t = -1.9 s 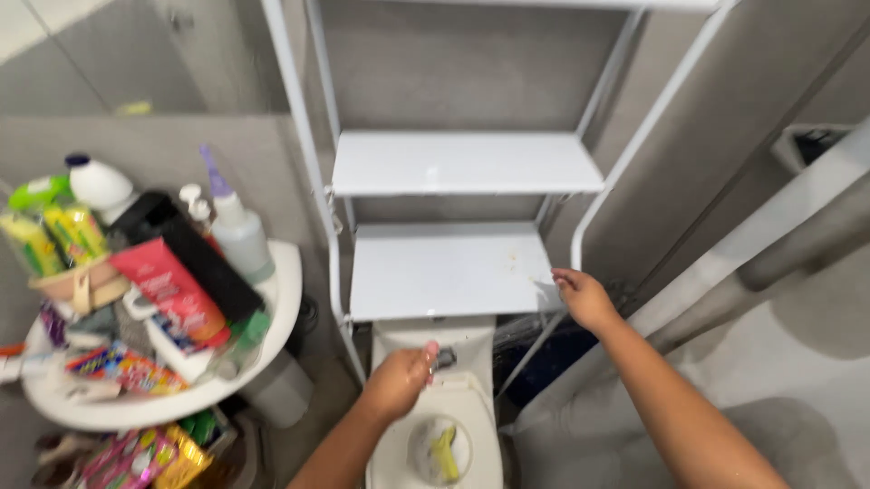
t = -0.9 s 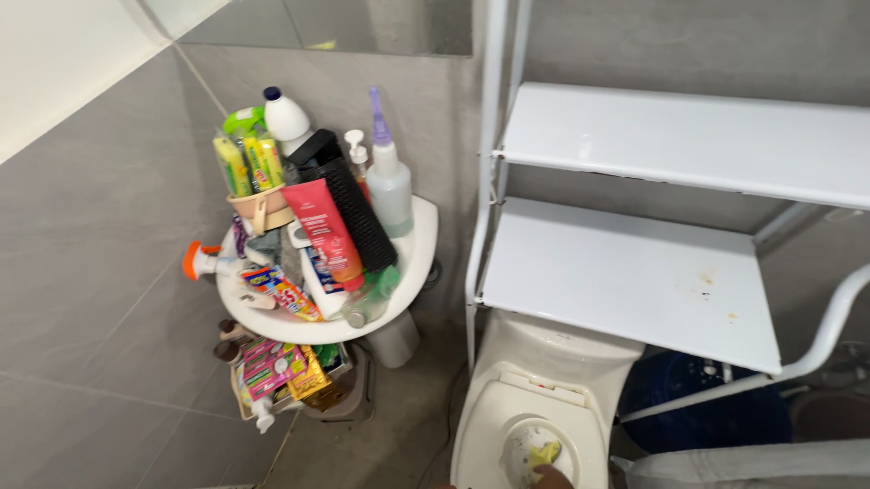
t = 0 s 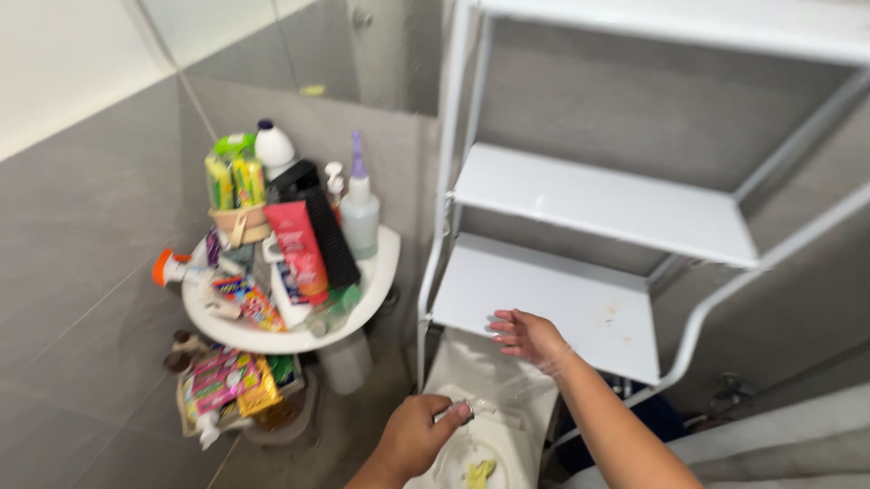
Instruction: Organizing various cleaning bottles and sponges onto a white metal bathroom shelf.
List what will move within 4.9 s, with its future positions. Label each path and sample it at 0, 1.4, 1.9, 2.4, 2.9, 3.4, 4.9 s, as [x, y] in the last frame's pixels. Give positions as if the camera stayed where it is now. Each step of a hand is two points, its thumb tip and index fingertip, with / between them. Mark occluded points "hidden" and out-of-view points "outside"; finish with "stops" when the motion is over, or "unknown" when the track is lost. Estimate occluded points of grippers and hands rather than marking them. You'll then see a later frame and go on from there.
chrome handheld bidet sprayer: [459, 412] [533, 455] [471, 355] [447, 317] [545, 349] [434, 344] [401, 404]
left hand: [467, 410]/[444, 427] [558, 458]/[520, 469] [473, 349]/[460, 381] [442, 308]/[438, 326] [547, 338]/[531, 359] [427, 343]/[443, 356] [372, 407]/[406, 419]
right hand: [514, 311]/[493, 316] [631, 337]/[621, 334] [561, 314]/[552, 294] [569, 289]/[572, 271] [702, 315]/[701, 302] [680, 246]/[681, 221] [639, 60]/[637, 44]

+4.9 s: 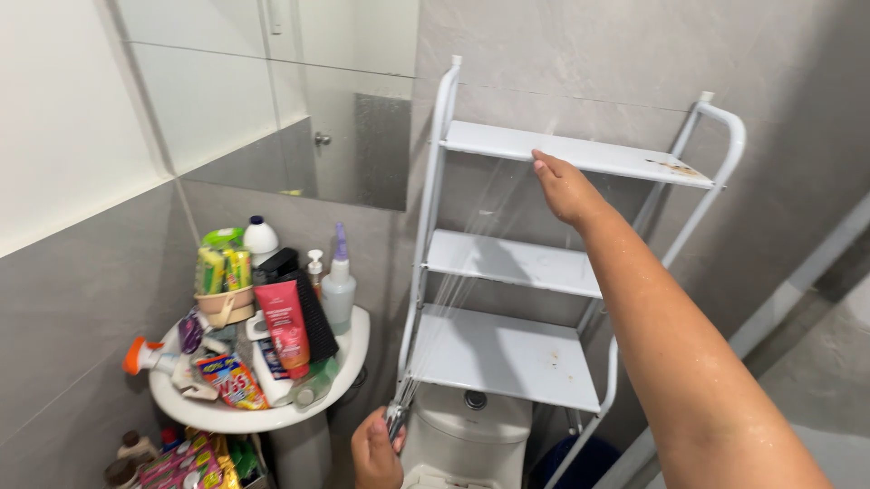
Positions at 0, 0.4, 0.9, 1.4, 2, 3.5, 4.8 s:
chrome handheld bidet sprayer: [396, 417] [384, 404] [457, 406] [416, 454] [375, 464] [438, 431] [442, 488]
left hand: [374, 418]/[399, 433] [373, 405]/[390, 422] [476, 411]/[458, 415] [430, 456]/[415, 457] [388, 467]/[380, 469] [447, 425]/[433, 439] [399, 426]/[396, 422]
right hand: [538, 163]/[536, 153] [473, 182]/[470, 166] [525, 227]/[540, 191] [505, 449]/[495, 439] [480, 455]/[473, 447] outside/[429, 485] outside

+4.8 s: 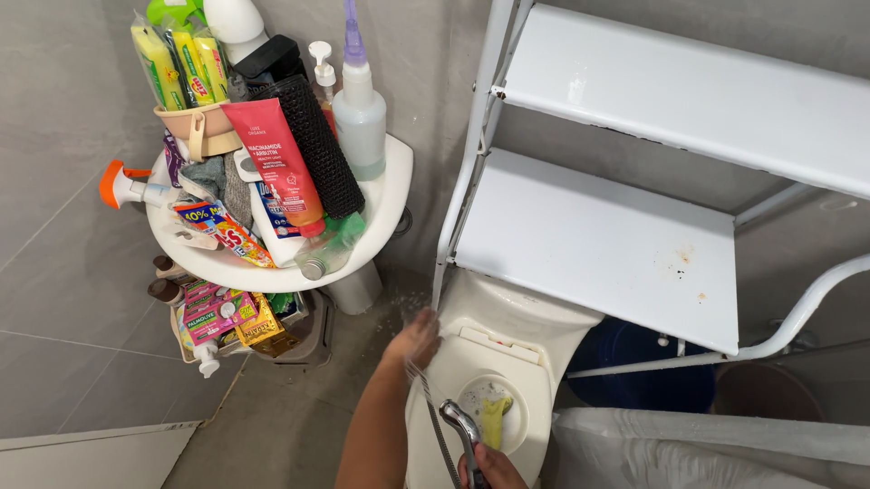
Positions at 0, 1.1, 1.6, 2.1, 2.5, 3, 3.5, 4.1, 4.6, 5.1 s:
chrome handheld bidet sprayer: [464, 429] [453, 401] [413, 336] [407, 231] [417, 227] [455, 243] hidden hidden hidden hidden
left hand: [426, 330]/[425, 323] [405, 314]/[417, 320] [424, 324]/[406, 309] [420, 240]/[416, 229] [427, 237]/[426, 229] [444, 260]/[445, 259] [438, 359]/[444, 356] [566, 281]/[558, 267] outside outside
right hand: [481, 442]/[468, 479] [461, 418]/[454, 441] [454, 333]/[430, 335] [487, 311]/[466, 311] [490, 315]/[465, 317] [487, 315]/[461, 316] [490, 353]/[464, 356] [679, 275]/[614, 242] unknown

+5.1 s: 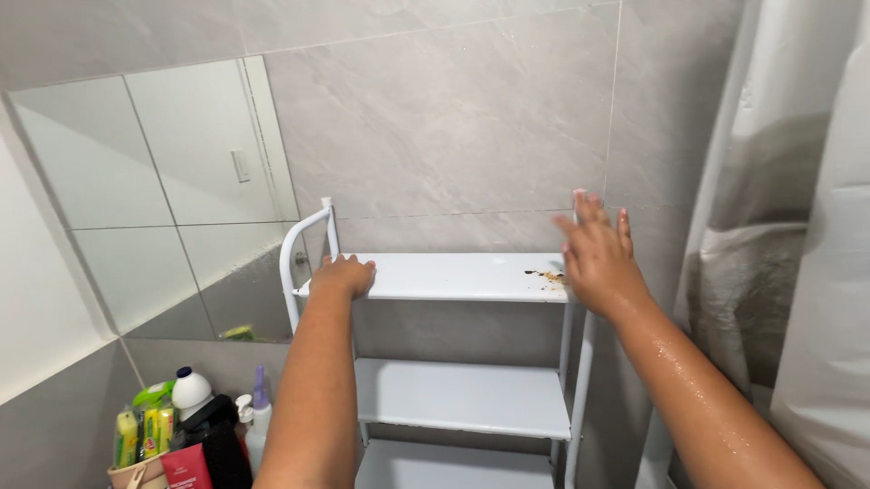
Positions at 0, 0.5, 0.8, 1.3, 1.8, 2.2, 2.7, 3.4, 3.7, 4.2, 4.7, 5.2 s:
left hand: [369, 260]/[355, 254] [432, 268]/[416, 247] [564, 272]/[556, 258] [465, 258]/[450, 260] [549, 300]/[565, 297] [445, 265]/[438, 264] [446, 343]/[448, 356] [423, 380]/[397, 359] [559, 423]/[554, 399] [431, 373]/[406, 351] [538, 422]/[547, 415] [435, 382]/[410, 358]
right hand: [570, 246]/[558, 219] [595, 249]/[574, 217] [596, 248]/[576, 214] [598, 249]/[574, 217] [596, 247]/[573, 216] [603, 252]/[579, 214] [608, 263]/[583, 223] [615, 265]/[587, 225] [620, 269]/[590, 229] [623, 271]/[593, 232] [623, 272]/[594, 234] [654, 278]/[655, 281]

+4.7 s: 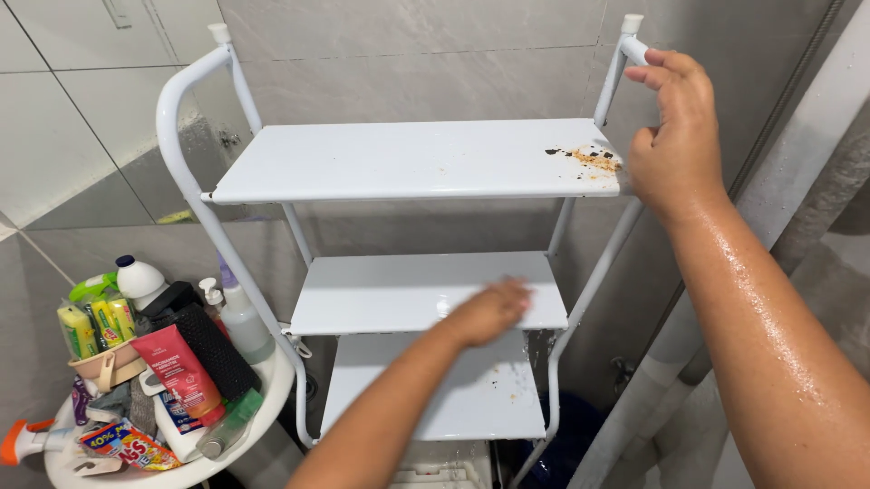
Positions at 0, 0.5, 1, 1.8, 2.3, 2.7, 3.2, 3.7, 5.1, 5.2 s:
left hand: [526, 303]/[532, 292] [411, 269]/[379, 244] [533, 305]/[536, 292] [406, 275]/[387, 251] [463, 279]/[449, 251] [399, 275]/[401, 265] [362, 364]/[339, 346] [499, 391]/[510, 373] [468, 448]/[472, 431] [404, 397]/[400, 377]
right hand: [661, 134]/[631, 79] [687, 138]/[686, 142] [688, 144]/[667, 90] [484, 276]/[500, 243] [493, 258]/[511, 235] [529, 247]/[522, 237] [467, 271]/[481, 251] [465, 274]/[479, 254] [457, 264]/[478, 242] [457, 265]/[478, 243]

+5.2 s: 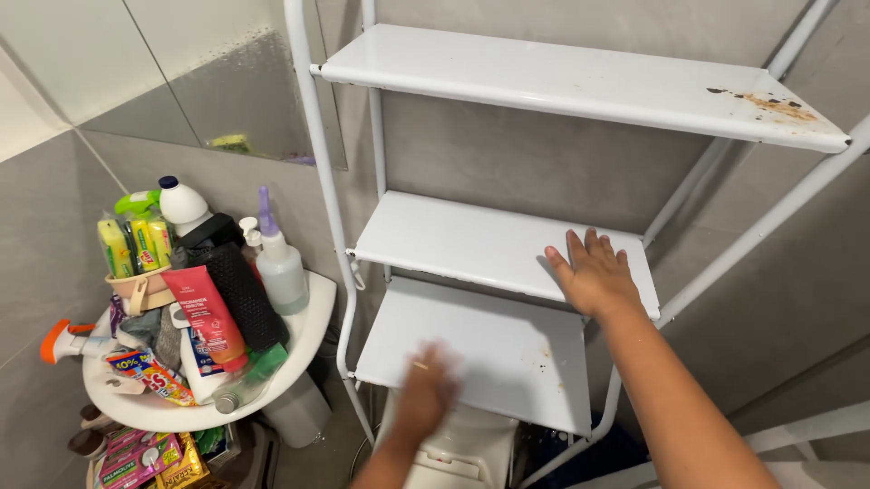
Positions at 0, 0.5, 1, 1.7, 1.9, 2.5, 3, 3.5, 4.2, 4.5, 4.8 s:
left hand: [456, 380]/[453, 359] [544, 416]/[538, 409] [355, 317]/[316, 305] [383, 350]/[343, 334] [366, 315]/[352, 304] [542, 242]/[540, 220] [537, 54]/[484, 53] [594, 69]/[573, 81] [598, 84]/[569, 70] [714, 135]/[721, 121] [764, 88]/[736, 130]
right hand: [549, 250]/[573, 230] [550, 254]/[575, 230] [546, 258]/[570, 236] [544, 258]/[569, 238] [543, 258]/[569, 238] [544, 263]/[571, 243] [535, 257]/[567, 236] [544, 262]/[555, 241] [807, 27]/outside [824, 24]/outside [832, 18]/outside

